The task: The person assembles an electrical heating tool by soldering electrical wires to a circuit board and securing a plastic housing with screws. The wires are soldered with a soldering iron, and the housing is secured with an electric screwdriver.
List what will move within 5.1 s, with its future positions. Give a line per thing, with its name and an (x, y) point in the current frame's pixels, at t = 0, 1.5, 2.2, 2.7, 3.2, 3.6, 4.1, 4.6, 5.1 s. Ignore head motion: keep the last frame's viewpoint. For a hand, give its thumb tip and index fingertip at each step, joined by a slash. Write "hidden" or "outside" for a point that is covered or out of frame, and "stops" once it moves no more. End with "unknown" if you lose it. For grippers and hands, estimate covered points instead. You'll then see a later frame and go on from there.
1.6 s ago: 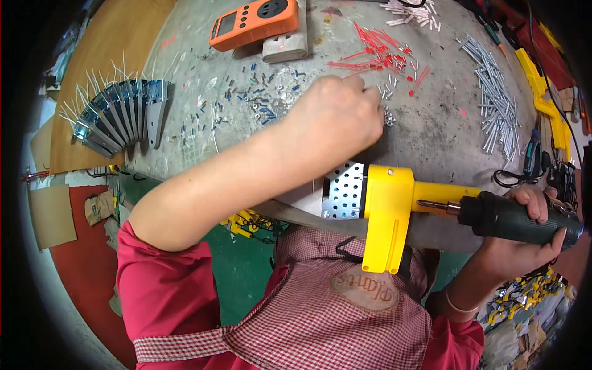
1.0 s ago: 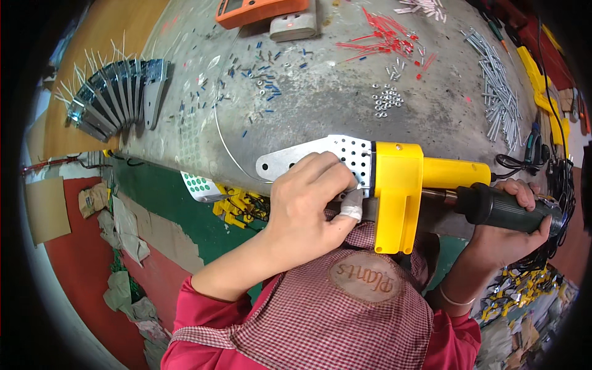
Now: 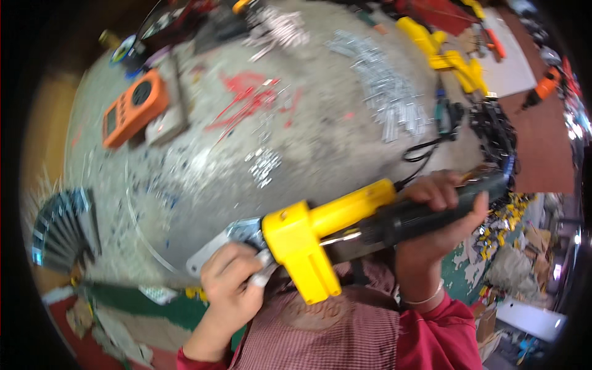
dark green electric screwdriver: (426, 213) hidden hidden hidden hidden hidden hidden hidden (494, 142)
assembled yellow heating tool: (291, 236) (125, 228) (123, 235) (123, 235) (117, 233) (164, 205) (203, 299) hidden hidden
left hand: (266, 270)/(261, 264) (127, 283)/(108, 275) (179, 293)/(164, 275) (181, 292)/(160, 278) (127, 271)/(107, 254) (178, 229)/(154, 195) (224, 292)/(222, 287) (159, 296)/(153, 289) (106, 239)/(90, 231)
right hand: (490, 194)/(461, 184) (165, 60)/(164, 43) (168, 285)/(160, 279) (156, 260)/(157, 255) (112, 125)/(116, 111) unknown

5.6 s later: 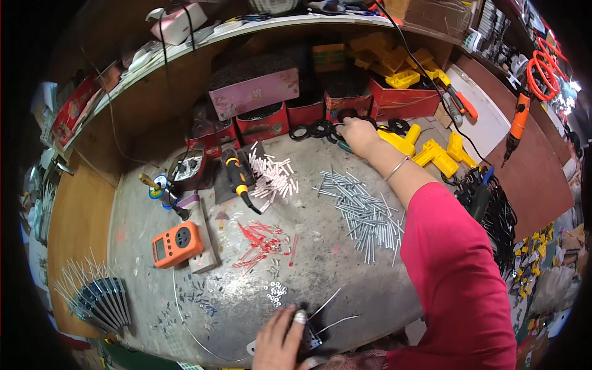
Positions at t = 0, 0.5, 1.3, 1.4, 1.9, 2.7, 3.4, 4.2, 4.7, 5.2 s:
perforated metal heating plate: (298, 340) (304, 331) (296, 336) (299, 336) (300, 337) (302, 338) (302, 338) (302, 338) (305, 334) (308, 331)
yellow plastic housing half: (401, 141) (401, 141) (401, 141) (404, 138) (302, 300) (253, 318) (310, 303) (310, 312) (334, 305) (362, 299)
black ring gasket: (339, 129) (354, 281) (333, 327) (330, 329) hidden hidden hidden hidden hidden (329, 326)
left hand: (317, 359)/(299, 317) (325, 329)/(308, 310) (334, 337)/(327, 309) (338, 344)/(330, 308) (292, 343)/(269, 292) (281, 347)/(264, 317) (327, 337)/(306, 305) (319, 308)/(281, 283) (315, 307)/(288, 288) (335, 350)/(309, 303)
right hand: (348, 136)/(345, 133) (367, 282)/(367, 279) (375, 270)/(374, 263) (397, 162)/(401, 151) (320, 339)/(304, 312) (410, 192)/(413, 187) (369, 305)/(365, 301) (337, 323)/(310, 329) (346, 286)/(345, 262) (389, 305)/(375, 291)

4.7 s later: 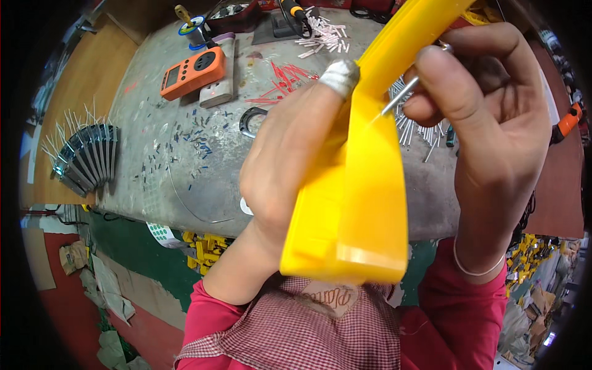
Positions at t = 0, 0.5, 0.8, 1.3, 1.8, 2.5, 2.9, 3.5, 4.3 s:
dark green electric screwdriver: (504, 174) (504, 174) (504, 174) (504, 174) (504, 174) (506, 167) (467, 170) (450, 183) (456, 176)
perforated metal heating plate: (306, 201) (311, 197) (309, 204) (308, 207) (310, 203) (286, 203) (285, 197) (292, 205) (292, 205)
yellow plastic housing half: (370, 148) (386, 177) (378, 182) (362, 186) (361, 182) (359, 189) (359, 192) (352, 184) (352, 184)
left hand: (343, 144)/(326, 87) (337, 234)/(327, 157) (335, 228)/(333, 171) (335, 230)/(333, 173) (330, 226)/(336, 166) (332, 232)/(369, 177) (340, 229)/(363, 167) (286, 179)/(292, 121) (261, 175)/(259, 168)
right hand: (425, 71)/(424, 50) (415, 199)/(408, 171) (405, 211)/(404, 185) (394, 216)/(386, 183) (372, 232)/(378, 188) (497, 170)/(512, 172) (509, 158)/(487, 138) (494, 170)/(478, 150) (496, 167)/(481, 143)

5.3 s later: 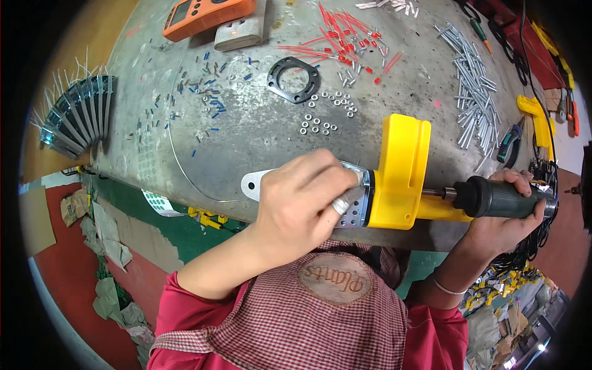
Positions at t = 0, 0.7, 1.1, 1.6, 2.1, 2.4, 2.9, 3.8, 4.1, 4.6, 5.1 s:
dark green electric screwdriver: (501, 200) (498, 196) (493, 234) (490, 234) (487, 225) (489, 227) (491, 232) (530, 174) (523, 182) stops
perforated metal heating plate: (324, 192) (323, 197) (322, 196) (321, 187) (318, 191) (318, 181) (313, 181) (264, 174) (245, 179) (277, 166) (276, 175)
yellow plastic housing half: (402, 185) (400, 185) (396, 187) (399, 187) (397, 186) (400, 183) (393, 186) (349, 168) (323, 170) (371, 178) (366, 175)
black power cord: hidden hidden hidden hidden hidden hidden hidden hidden (529, 215) (543, 253) (503, 228)
left hand: (346, 194)/(348, 182) (351, 195)/(356, 168) (361, 228)/(368, 174) (345, 208)/(334, 139) (302, 146)/(305, 138) (339, 221)/(337, 214) (337, 225)/(340, 211) (285, 202)/(284, 151) (277, 207)/(264, 151) (326, 244)/(351, 216) (366, 270)/(387, 251)
right hand: (540, 200)/(528, 180) (543, 203)/(532, 179) (531, 245)/(526, 216) (526, 245)/(523, 212) (525, 234)/(521, 203) (528, 237)/(523, 208) (526, 243)/(521, 216) (532, 186)/(534, 167) (517, 221)/(528, 213) (534, 262)/(533, 257) (547, 210)/(558, 197)

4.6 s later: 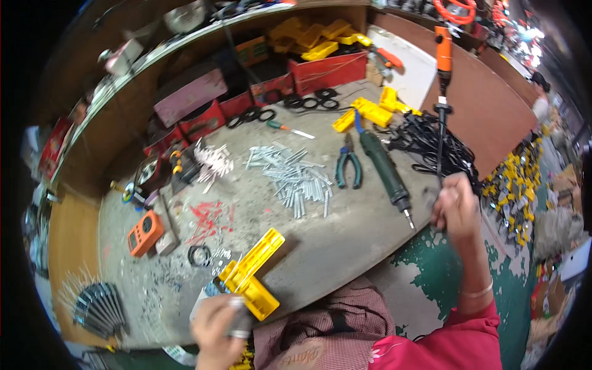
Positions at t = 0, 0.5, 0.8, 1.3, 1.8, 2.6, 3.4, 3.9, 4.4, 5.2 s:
yellow plastic housing half: (248, 277) (235, 278) stops
black power cord: (442, 176) (357, 225) (318, 205) (321, 189) (314, 195) (304, 208) stops
white insulating sleeve: hidden hidden hidden hidden (234, 235) (227, 262) (256, 267) (278, 258) (282, 253) (279, 264)
white insulating sleeve: hidden hidden hidden hidden hidden hidden hidden (235, 265) (236, 269) (272, 272)
left hand: (248, 321)/(239, 299) (301, 327)/(301, 308) (273, 306)/(267, 293) (206, 194)/(205, 182) (236, 241)/(226, 218) (235, 269)/(221, 248) (257, 276)/(243, 250) (246, 269)/(219, 227) (236, 273)/(212, 240) (264, 288)/(242, 252)
right hand: (443, 191)/(440, 191) (399, 160)/(399, 138) (313, 287)/(297, 276) (295, 252)/(297, 257) (275, 255)/(273, 252) (272, 267)/(271, 267) (269, 270)/(274, 264) (271, 272)/(276, 262) (274, 264)/(280, 263) (291, 275)/(292, 262)

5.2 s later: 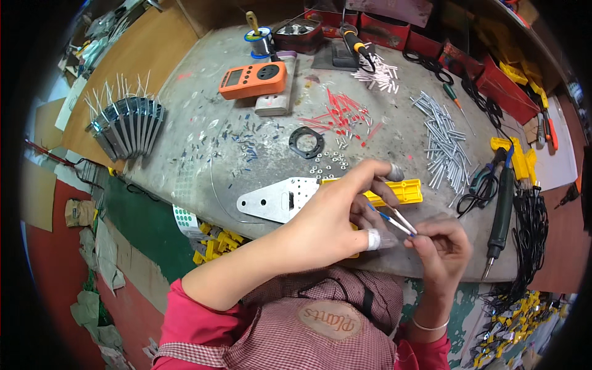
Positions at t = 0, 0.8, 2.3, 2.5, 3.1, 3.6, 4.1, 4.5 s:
black power cord: (475, 196) (478, 190) (453, 203) (453, 201) (458, 199) (457, 199) (448, 196) (445, 195)
white insulating sleeve: (405, 221) hidden hidden (351, 228) hidden hidden hidden hidden
left hand: (380, 236)/(385, 181) (324, 157)/(342, 138) (311, 202)/(321, 155) (325, 203)/(337, 156) (350, 218)/(366, 166) (350, 211)/(360, 163) (349, 210)/(370, 161) (344, 218)/(376, 177)
right hand: (409, 241)/(418, 229) (398, 234)/(398, 232) (358, 213)/(359, 206) (373, 240)/(379, 235) (378, 220)/(379, 214) (388, 207)/(388, 200) (373, 214)/(375, 210) (369, 222)/(373, 213)

